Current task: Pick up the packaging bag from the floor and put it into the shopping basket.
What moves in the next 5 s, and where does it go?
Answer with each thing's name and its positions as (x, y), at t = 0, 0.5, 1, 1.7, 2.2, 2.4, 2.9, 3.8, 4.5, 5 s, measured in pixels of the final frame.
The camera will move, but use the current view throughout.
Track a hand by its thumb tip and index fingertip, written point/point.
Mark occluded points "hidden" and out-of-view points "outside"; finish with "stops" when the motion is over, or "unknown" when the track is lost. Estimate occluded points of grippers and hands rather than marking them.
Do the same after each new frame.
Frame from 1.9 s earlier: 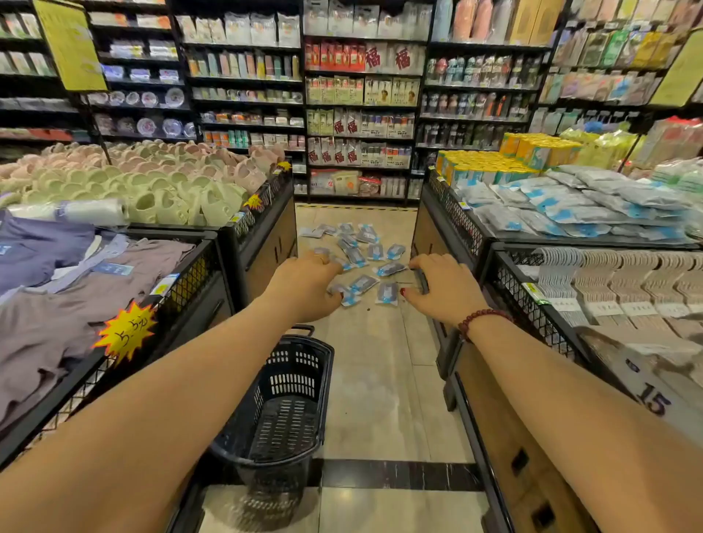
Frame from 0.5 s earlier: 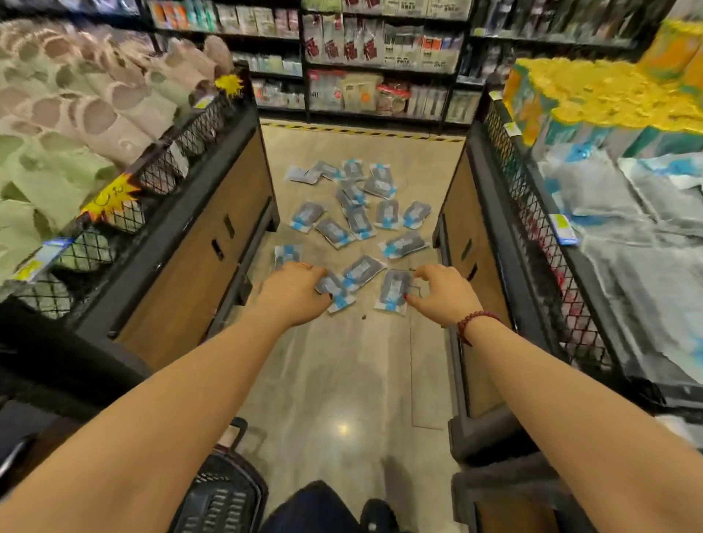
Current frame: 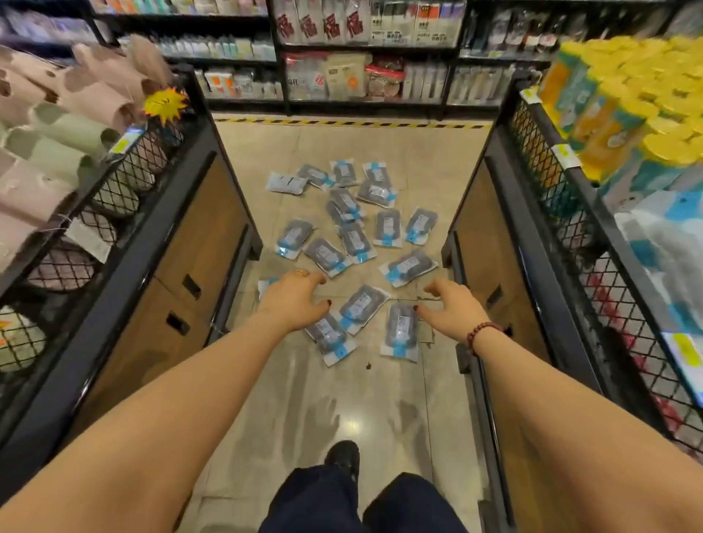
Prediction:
steel scourer bag with blue label: (331, 337) (331, 337) (331, 337) (326, 331) (327, 322) (327, 305) (303, 258) (266, 463) outside outside
steel scourer bag with blue label: (401, 331) (401, 331) (401, 331) (399, 328) (396, 320) (394, 301) (369, 247) (282, 330) outside outside
left hand: (329, 299)/(323, 277) (338, 246)/(324, 243) (333, 297)/(314, 304) (326, 330)/(315, 337) (327, 319)/(321, 321) (326, 300)/(320, 302) (298, 251)/(289, 254) (245, 476)/(233, 494) outside outside
right hand: (414, 306)/(424, 288) (408, 248)/(414, 244) (402, 292)/(409, 289) (395, 326)/(405, 329) (397, 318)/(400, 317) (396, 297)/(398, 296) (371, 237)/(373, 244) (273, 318)/(269, 321) outside outside

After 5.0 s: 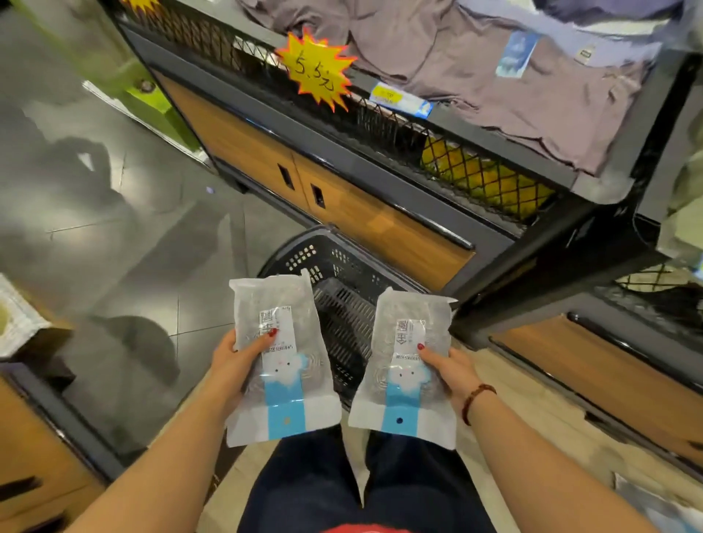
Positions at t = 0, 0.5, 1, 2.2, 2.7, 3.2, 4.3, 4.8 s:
steel scourer bag with blue label: (281, 358) (269, 289) (299, 295) (317, 317) (331, 316) (333, 314) (312, 354) hidden
steel scourer bag with blue label: (405, 367) (378, 347) (364, 347) (364, 348) (363, 347) (363, 347) (363, 347) hidden
left hand: (274, 333)/(270, 328) (270, 269)/(271, 266) (302, 278)/(302, 275) (319, 307)/(321, 302) (332, 311)/(328, 302) (322, 319)/(323, 312) (439, 365)/(465, 344) outside
right hand: (415, 347)/(417, 346) (381, 319)/(388, 323) (369, 323)/(375, 328) (363, 336)/(374, 340) (334, 328)/(339, 327) (331, 329)/(334, 329) (488, 445)/(535, 448) outside

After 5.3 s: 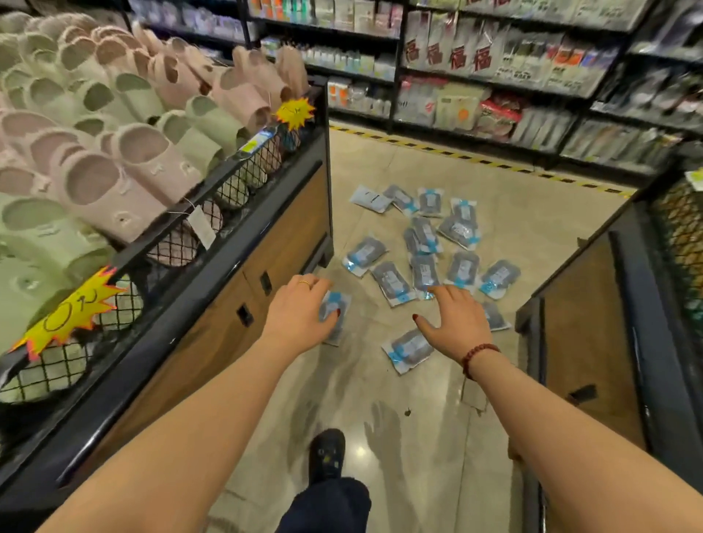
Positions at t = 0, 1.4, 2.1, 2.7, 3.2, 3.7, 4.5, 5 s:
steel scourer bag with blue label: (335, 314) (335, 314) (329, 314) (345, 291) (337, 237) (326, 227) (340, 450) outside
steel scourer bag with blue label: (410, 348) (410, 348) (415, 343) (403, 308) (398, 252) (392, 216) (347, 336) outside
left hand: (335, 308)/(329, 282) (347, 299)/(332, 295) (336, 318)/(323, 323) (350, 293)/(341, 292) (338, 236)/(332, 238) (326, 223)/(310, 225) (346, 450)/(326, 485) outside
right hand: (414, 314)/(428, 287) (414, 322)/(425, 328) (408, 344)/(416, 353) (403, 310)/(410, 312) (400, 256)/(406, 256) (394, 208)/(394, 217) (336, 326)/(327, 331) outside

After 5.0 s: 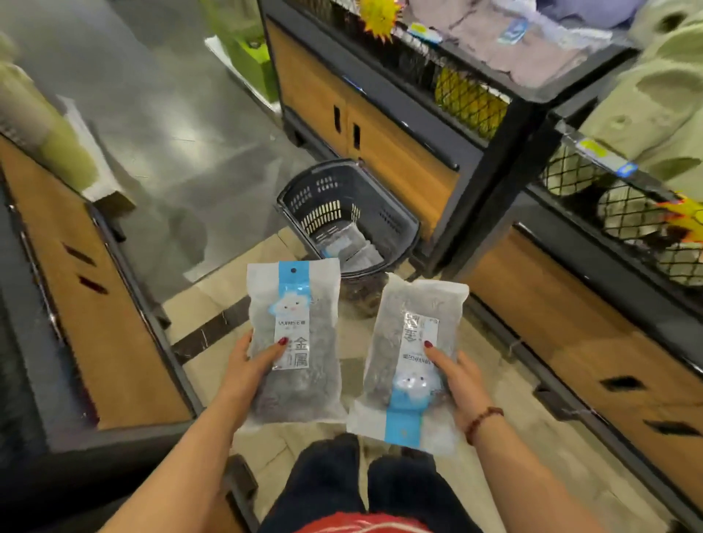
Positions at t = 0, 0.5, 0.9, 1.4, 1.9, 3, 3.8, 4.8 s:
steel scourer bag with blue label: (294, 342) (273, 246) (285, 169) (303, 129) (323, 180) (337, 214) (344, 224) (336, 190)
steel scourer bag with blue label: (411, 362) (378, 270) (375, 226) (355, 216) (353, 254) (358, 275) stops
left hand: (286, 338)/(275, 328) (261, 239)/(256, 241) (277, 161)/(275, 164) (302, 120)/(301, 122) (319, 170)/(320, 172) (334, 208)/(335, 208) (329, 225)/(333, 219) (437, 227)/(464, 222)
right hand: (423, 347)/(423, 343) (383, 238)/(385, 241) (381, 184)/(385, 192) (363, 172)/(372, 185) (363, 222)/(370, 231) (334, 222)/(343, 225) (341, 239)/(353, 247) (448, 289)/(481, 305)

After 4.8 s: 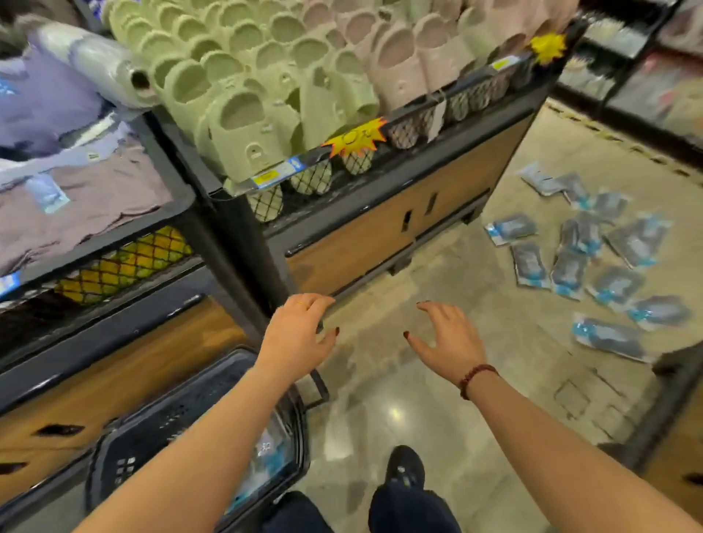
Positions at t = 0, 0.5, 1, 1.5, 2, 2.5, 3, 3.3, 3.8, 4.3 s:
steel scourer bag with blue label: (529, 265) (529, 265) (529, 265) (529, 265) (529, 265) (529, 265) (529, 265) (530, 265) (531, 266) (537, 236)
steel scourer bag with blue label: (568, 271) (568, 271) (568, 271) (568, 271) (568, 271) (568, 271) (568, 271) (572, 272) (569, 272) (583, 239)
left hand: (337, 329)/(332, 299) (562, 248)/(558, 220) (641, 195)/(635, 179) (688, 166)/(685, 153) (682, 142)/(667, 136) (616, 156)/(603, 151) (550, 233)/(531, 231) (530, 258)/(512, 257) (536, 261)/(529, 260) (543, 228)/(533, 229)
right hand: (405, 329)/(416, 301) (652, 298)/(671, 283) outside outside outside (677, 181)/(680, 185) (592, 244)/(598, 247) (569, 267)/(586, 272) (566, 271)/(572, 274) (586, 233)/(587, 235)

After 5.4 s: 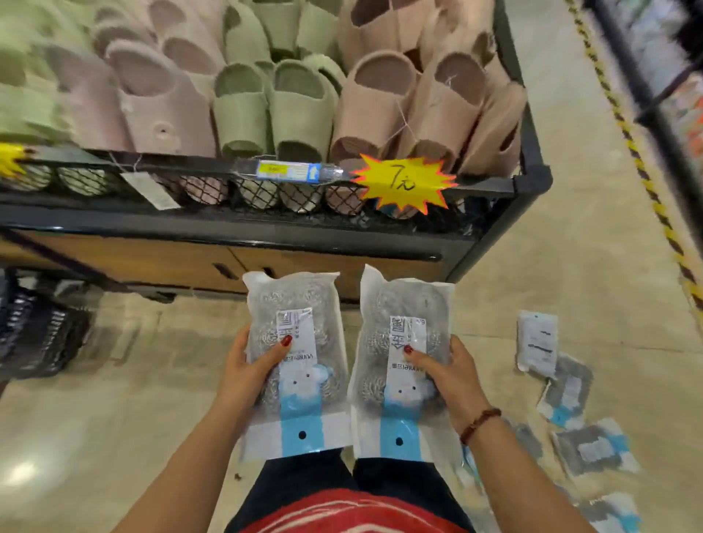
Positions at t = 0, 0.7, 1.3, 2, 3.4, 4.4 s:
steel scourer bag with blue label: (295, 364) outside outside outside outside outside
steel scourer bag with blue label: (403, 366) (174, 422) outside outside outside outside
left hand: (290, 343)/(275, 325) outside outside outside outside outside
right hand: (403, 353)/(419, 335) (145, 425)/(142, 404) outside outside outside outside

